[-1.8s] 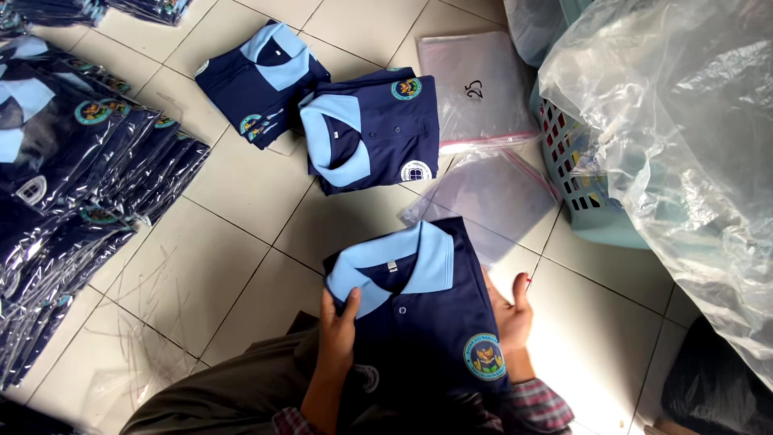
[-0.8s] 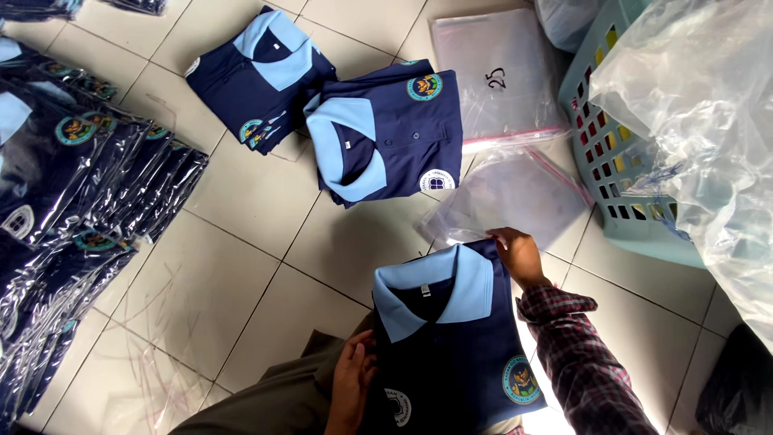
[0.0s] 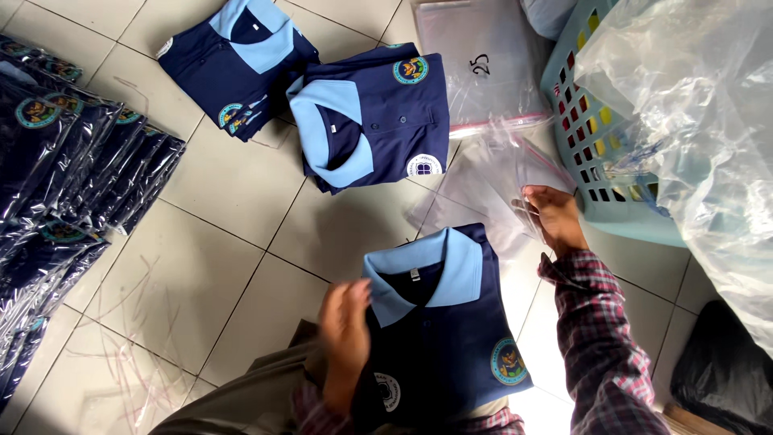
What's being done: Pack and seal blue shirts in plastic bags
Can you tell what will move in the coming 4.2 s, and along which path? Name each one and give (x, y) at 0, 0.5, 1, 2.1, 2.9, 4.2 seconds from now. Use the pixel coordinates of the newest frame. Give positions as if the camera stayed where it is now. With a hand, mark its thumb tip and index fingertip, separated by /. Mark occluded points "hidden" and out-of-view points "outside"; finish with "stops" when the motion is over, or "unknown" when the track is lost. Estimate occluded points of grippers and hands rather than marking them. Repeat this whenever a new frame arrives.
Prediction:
clear plastic bag: (505, 181) (534, 184) (570, 216) (217, 339) (209, 416) (203, 363)
left hand: (356, 290)/(367, 283) (501, 187)/(499, 189) (458, 178)/(486, 185) (174, 417)/outside outside (241, 323)/(210, 301)
right hand: (526, 191)/(523, 193) (593, 206)/(583, 211) (695, 271)/(678, 250) (299, 284)/(301, 267) (248, 357)/(243, 373) (222, 431)/(226, 420)

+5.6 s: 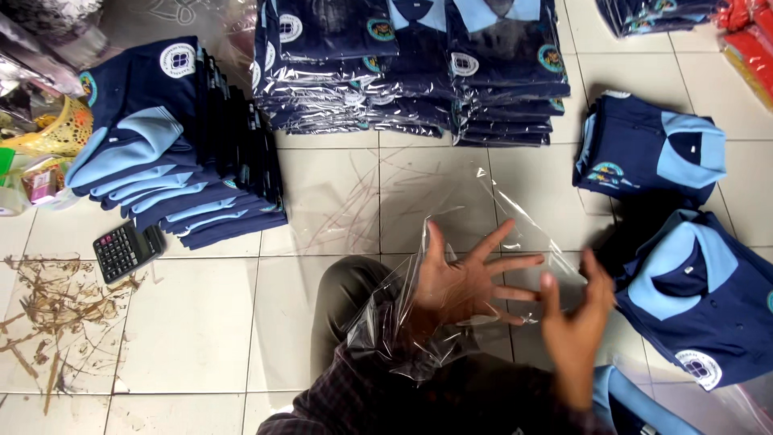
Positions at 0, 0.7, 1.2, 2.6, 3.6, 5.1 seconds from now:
navy polo shirt with light blue collar: (622, 413) (622, 413) (622, 413) outside outside outside
clear plastic bag: (465, 278) (543, 247) (517, 264) (519, 250) stops
left hand: (427, 223)/(510, 222) (385, 293)/(409, 253) (449, 243)/(462, 259) (544, 400)/(530, 387) outside/(706, 425) outside
right hand: (542, 284)/(575, 260) (634, 258)/(628, 261) (626, 265)/(622, 268) outside outside outside

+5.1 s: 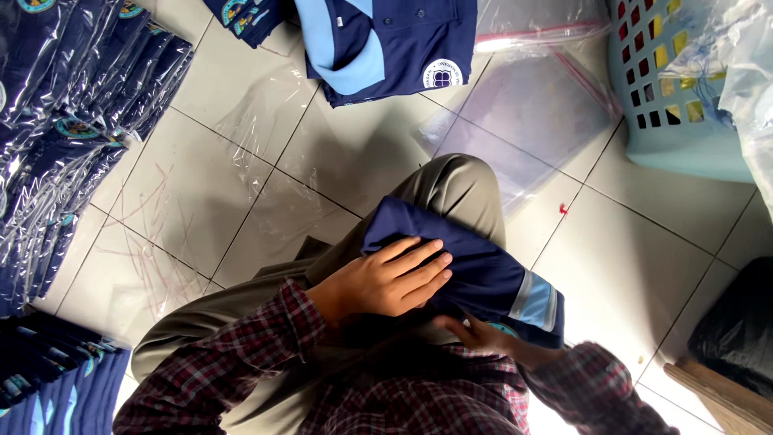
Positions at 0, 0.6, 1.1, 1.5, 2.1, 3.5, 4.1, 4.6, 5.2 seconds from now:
navy polo shirt with light blue collar: (465, 275) (372, 318) (348, 328) (336, 314) (344, 259) (207, 275) (279, 269) (275, 385) (238, 332)
clear plastic bag: (268, 151) (268, 151) (273, 159) (273, 151) (248, 224) (250, 323) (220, 335) (203, 275) (164, 284)
left hand: (431, 288)/(448, 275) (408, 324)/(401, 325) (313, 197)/(316, 205) (304, 198)/(301, 203) (233, 226)/(230, 235) (257, 303)/(218, 273) (185, 317)/(176, 305) (198, 263)/(175, 255) (203, 318)/(196, 288)
right hand: (456, 344)/(438, 322) (423, 333)/(435, 320) (418, 343)/(421, 337) (405, 336)/(410, 334) (396, 273)/(395, 265) (264, 268)/(278, 269) (331, 263)/(328, 252) (383, 344)/(376, 360) (318, 316)/(315, 314)

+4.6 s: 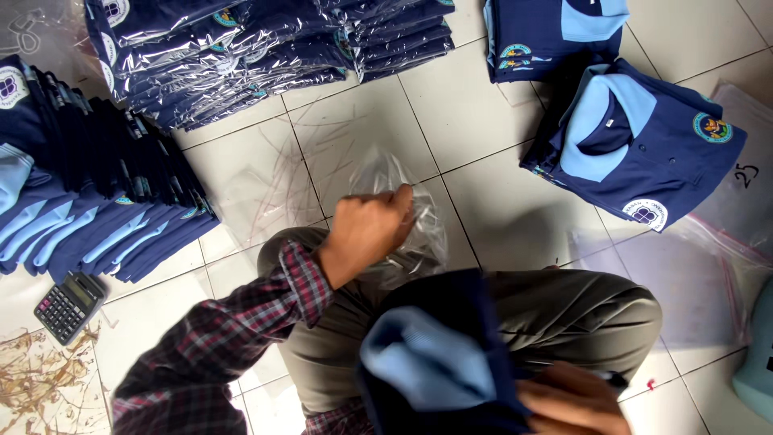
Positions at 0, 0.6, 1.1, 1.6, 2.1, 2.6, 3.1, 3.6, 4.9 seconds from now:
navy polo shirt with light blue collar: (447, 362) (447, 298) (428, 268) (456, 246) (478, 230) (461, 216) (465, 208) (459, 206) (443, 195)
clear plastic bag: (396, 224) (391, 214) (375, 196) (471, 184) (475, 178) (466, 197) (472, 208) (468, 208) (446, 198)
left hand: (406, 214)/(401, 196) (394, 260)/(417, 236) (448, 255)/(449, 247) (433, 276)/(426, 256) (464, 280)/(474, 261) (535, 286)/(530, 296) (436, 285)/(444, 269) (506, 298)/(504, 295) (412, 271)/(412, 255)
right hand: (539, 395)/(514, 402) (484, 328)/(480, 324) (447, 307)/(444, 302) (464, 278)/(465, 295) (480, 271)/(479, 265) (484, 244)/(481, 233) (464, 220)/(466, 219) (450, 215)/(457, 221) (443, 186)/(449, 191)

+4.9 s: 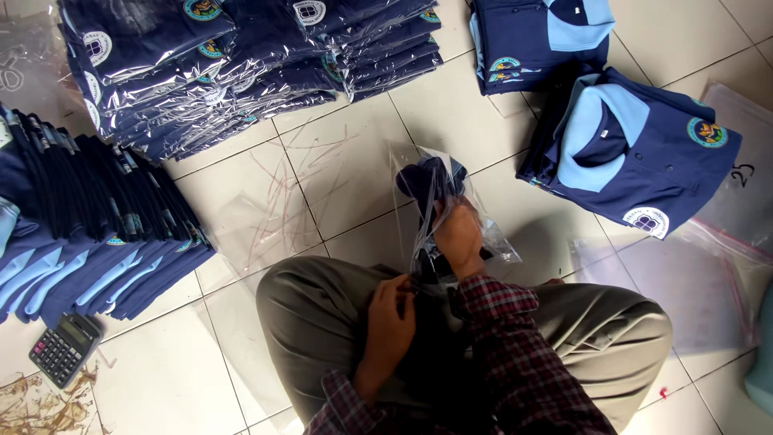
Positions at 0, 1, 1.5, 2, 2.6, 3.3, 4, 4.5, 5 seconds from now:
navy polo shirt with light blue collar: (437, 211) (440, 209) (437, 216) (430, 197) (428, 216) (422, 210) (416, 208) (417, 199) (415, 198)
clear plastic bag: (441, 217) (444, 214) (439, 217) (434, 204) (429, 215) (423, 209) (417, 208) (420, 197) (417, 196)
left hand: (410, 294)/(409, 276) (397, 167)/(395, 167) (395, 150)/(395, 156) (389, 150)/(391, 151) (398, 165)/(382, 173) (386, 163)/(368, 164) (455, 222)/(442, 199) (454, 185)/(449, 179) (456, 184)/(453, 165)
right hand: (437, 203)/(444, 207) (419, 224)/(427, 193) (395, 227)/(392, 203) (393, 185)/(398, 163) (404, 214)/(419, 182) (468, 265)/(474, 225) (473, 231)/(469, 228) (459, 236)/(454, 234) (452, 222)/(455, 226)

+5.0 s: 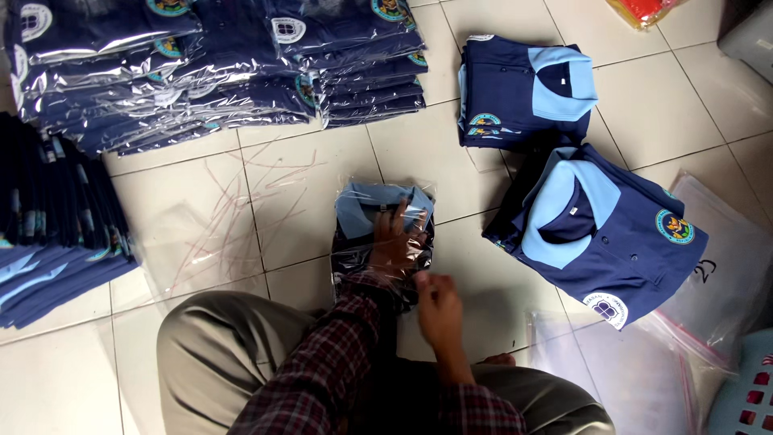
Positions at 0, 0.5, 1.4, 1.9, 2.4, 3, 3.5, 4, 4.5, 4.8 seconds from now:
navy polo shirt with light blue collar: (383, 242) (386, 260) (400, 259) (405, 263) (408, 256) (406, 265) (387, 280) (400, 251) (384, 246) (379, 239)
clear plastic bag: (384, 242) (386, 262) (401, 263) (405, 267) (408, 260) (406, 269) (387, 277) (402, 251) (384, 248) (381, 243)
left hand: (428, 234)/(427, 213) (398, 341)/(392, 330) (358, 276)/(346, 275) (371, 280)/(362, 286) (368, 278)/(362, 277) (369, 294)/(372, 274) (365, 218)/(341, 210) (369, 229)/(351, 214) (393, 247)/(393, 212) (428, 278)/(425, 276)
right hand: (415, 278)/(419, 281) (426, 291)/(435, 301) (445, 277)/(452, 284) (438, 302)/(439, 311) (427, 299)/(445, 293) (445, 303)/(460, 277) (491, 233)/(484, 237) (413, 278)/(422, 282) (439, 311)/(445, 305) (446, 305)/(444, 299)

